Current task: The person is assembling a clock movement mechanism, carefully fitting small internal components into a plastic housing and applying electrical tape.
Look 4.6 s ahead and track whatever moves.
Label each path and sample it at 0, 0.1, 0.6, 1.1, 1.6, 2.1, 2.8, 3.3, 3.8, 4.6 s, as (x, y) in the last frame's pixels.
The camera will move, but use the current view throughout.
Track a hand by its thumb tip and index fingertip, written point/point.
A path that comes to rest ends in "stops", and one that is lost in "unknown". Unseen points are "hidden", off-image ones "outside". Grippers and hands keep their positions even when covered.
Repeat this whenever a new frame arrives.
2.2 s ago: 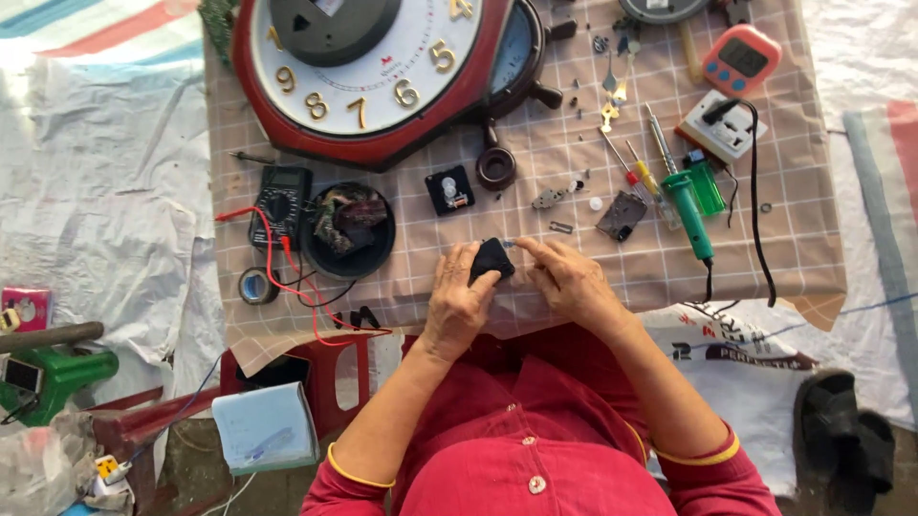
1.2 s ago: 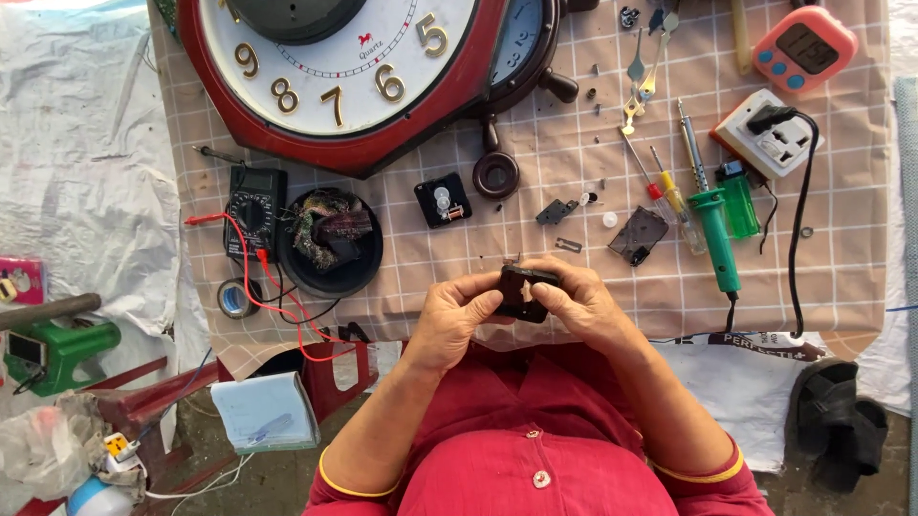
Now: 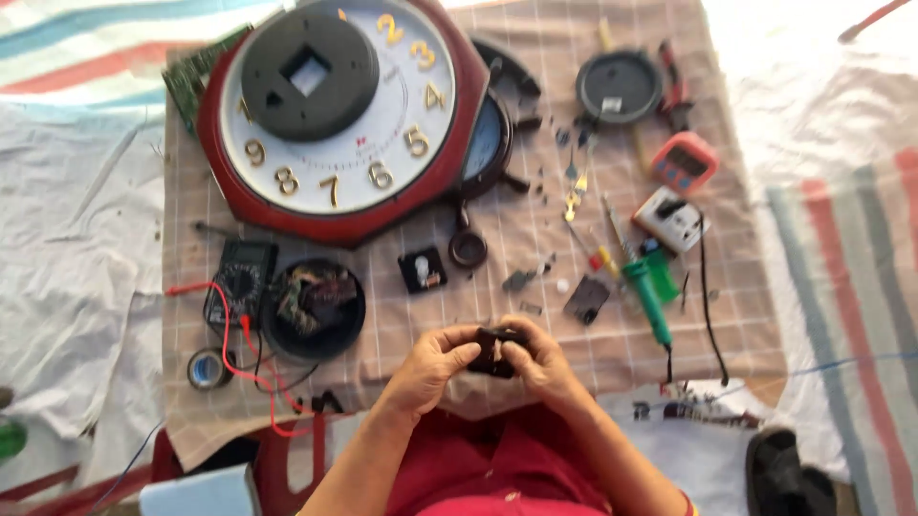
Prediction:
black square plastic movement housing with a jagged hole: (495, 353) (497, 344) (510, 322) (513, 322) (508, 324) (512, 327) (510, 330) (513, 326) stops
left hand: (483, 343)/(492, 330) (487, 334)/(498, 323) (494, 316)/(509, 302) (497, 323)/(509, 309) (500, 319)/(507, 307) (495, 315)/(501, 310) (494, 318)/(508, 317) (494, 317)/(501, 308) (507, 331)/(516, 325) (514, 341)/(523, 335)
right hand: (507, 341)/(497, 321) (509, 332)/(500, 314) (520, 313)/(513, 299) (521, 314)/(514, 300) (515, 316)/(507, 304) (515, 320)/(508, 308) (513, 321)/(508, 311) (516, 318)/(511, 309) (525, 314)/(519, 305) (529, 312)/(522, 304)

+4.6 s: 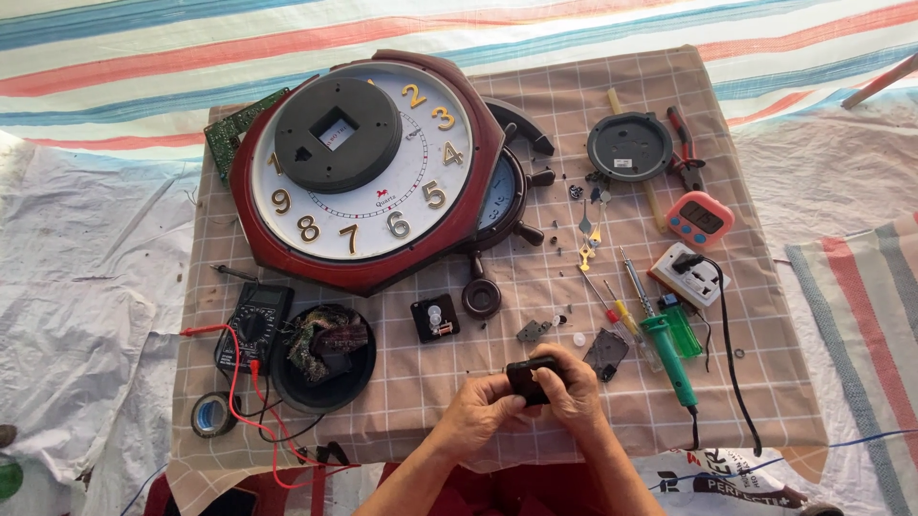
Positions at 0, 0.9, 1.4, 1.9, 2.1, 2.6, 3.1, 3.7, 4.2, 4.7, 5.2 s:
black square plastic movement housing with a jagged hole: (532, 381) (532, 386) (531, 385) (533, 381) (526, 384) (527, 382) (524, 385) (511, 353) (505, 367) stops
left hand: (527, 398)/(537, 393) (523, 395)/(534, 386) (526, 398)/(534, 405) (527, 398)/(523, 401) (521, 391)/(524, 373) (520, 389)/(505, 390) (504, 374)/(505, 365) (491, 369)/(486, 341) (487, 373)/(500, 360) (487, 376)/(482, 367) (490, 377)/(488, 372)
right hand: (542, 368)/(535, 358) (539, 370)/(533, 364) (540, 371)/(533, 363) (542, 367)/(534, 361) (534, 370)/(529, 365) (535, 371)/(528, 361) (536, 366)/(523, 358) (516, 395)/(543, 323) (503, 398)/(522, 339) stops

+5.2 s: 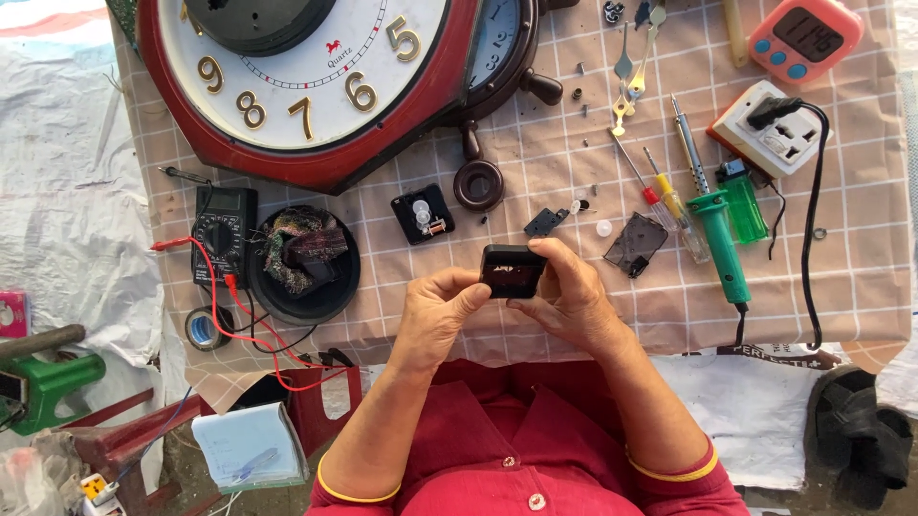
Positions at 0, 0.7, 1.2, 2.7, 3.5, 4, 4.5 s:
left hand: (490, 283)/(489, 276) (483, 277)/(515, 278) (489, 283)/(518, 271) (482, 287)/(483, 268) (480, 286)/(489, 275) (478, 281)/(498, 280) (478, 283)/(517, 284)

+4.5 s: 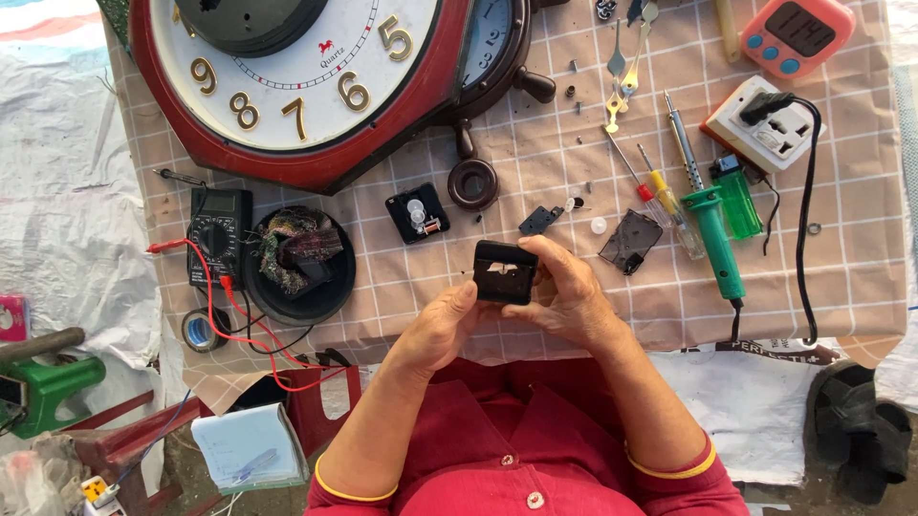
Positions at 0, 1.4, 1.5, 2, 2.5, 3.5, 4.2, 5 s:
black square plastic movement housing with a jagged hole: (503, 272) (516, 292) (506, 295) (506, 326) (507, 336) (503, 345) (496, 342) (435, 271)
left hand: (473, 280)/(513, 281) (490, 283)/(494, 265) (480, 287)/(483, 265) (502, 308)/(494, 326) (510, 325)/(486, 347) (478, 338)/(462, 358) (481, 339)/(460, 349) (425, 289)/(420, 254)
right hand: (497, 312)/(521, 241) (564, 276)/(537, 277) (551, 294)/(530, 260) (521, 317)/(520, 302) (518, 314)/(513, 315) (501, 349)/(506, 329) (512, 343)/(507, 320) (556, 320)/(548, 316)

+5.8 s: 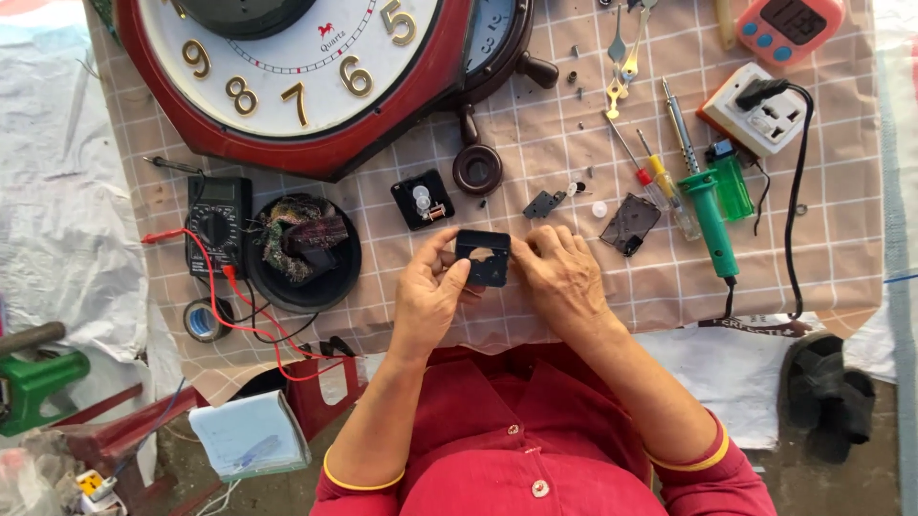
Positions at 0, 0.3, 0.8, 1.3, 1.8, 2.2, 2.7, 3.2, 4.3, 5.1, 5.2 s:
black square plastic movement housing with a jagged hole: (482, 258) (471, 255) (501, 253) (501, 253) (501, 253) (501, 253) (501, 253) (500, 253) (500, 254) stops
tiny metal contact clip: hidden hidden (537, 263) (507, 294) (513, 298) (518, 301) (514, 251) (508, 256) (515, 258) hidden hidden
left hand: (463, 262)/(458, 229) (448, 265)/(440, 227) (473, 272)/(458, 235) (496, 301)/(499, 294) (504, 314)/(514, 304) (510, 303)/(517, 270) (490, 262)/(492, 244) (487, 257)/(490, 251) (514, 247)/(505, 251) (519, 267)/(510, 261) (517, 264)/(510, 262)
right hand: (518, 251)/(513, 247) (509, 254)/(510, 257) (545, 264)/(541, 247) (522, 296)/(513, 276) (515, 311)/(502, 304) (522, 307)/(519, 292) (521, 256)/(525, 246) (514, 264)/(524, 252) (544, 260)/(540, 258) (545, 265)/(543, 263) (547, 265)/(545, 264)

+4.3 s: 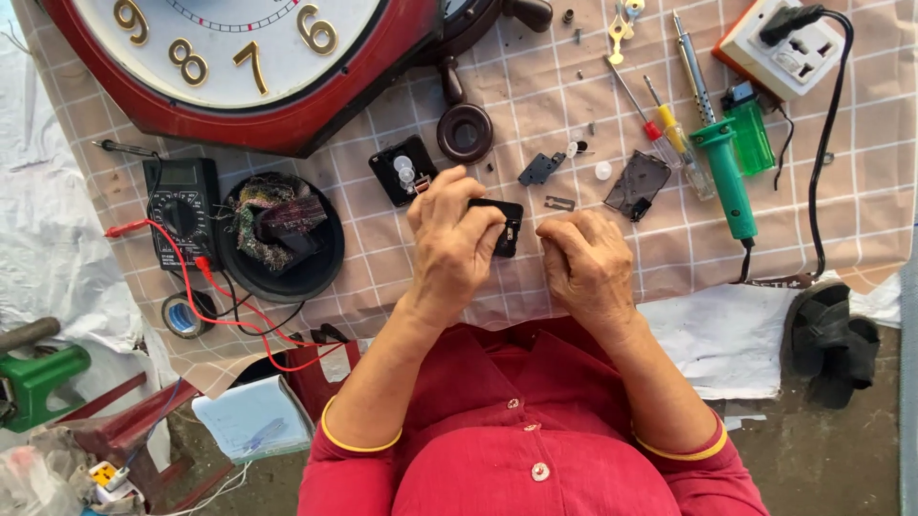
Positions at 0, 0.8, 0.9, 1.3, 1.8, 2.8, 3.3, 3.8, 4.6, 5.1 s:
black square plastic movement housing with a jagged hole: (495, 228) (501, 231) (502, 230) (508, 234) (506, 244) (516, 245) (520, 252) (527, 249) (492, 249) (493, 246)
tiny metal contact clip: (511, 232) hidden hidden hidden hidden hidden hidden (533, 254) (505, 231) hidden
left hand: (509, 220)/(499, 225) (515, 241)/(506, 235) (514, 237)/(506, 237) (514, 223)/(522, 216) (512, 216)/(512, 208) (527, 231)/(512, 229) (530, 224)/(514, 227) (531, 259)/(531, 256) (474, 243)/(470, 237) (482, 237)/(477, 232)
right hand: (543, 233)/(538, 231) (544, 238)/(542, 237) (546, 238)/(544, 237) (549, 239)/(545, 238) (551, 240)/(546, 237) (554, 239)/(549, 238) (555, 239)/(549, 237) (538, 256)/(534, 257) (511, 235)/(518, 235) (512, 236)/(519, 234)

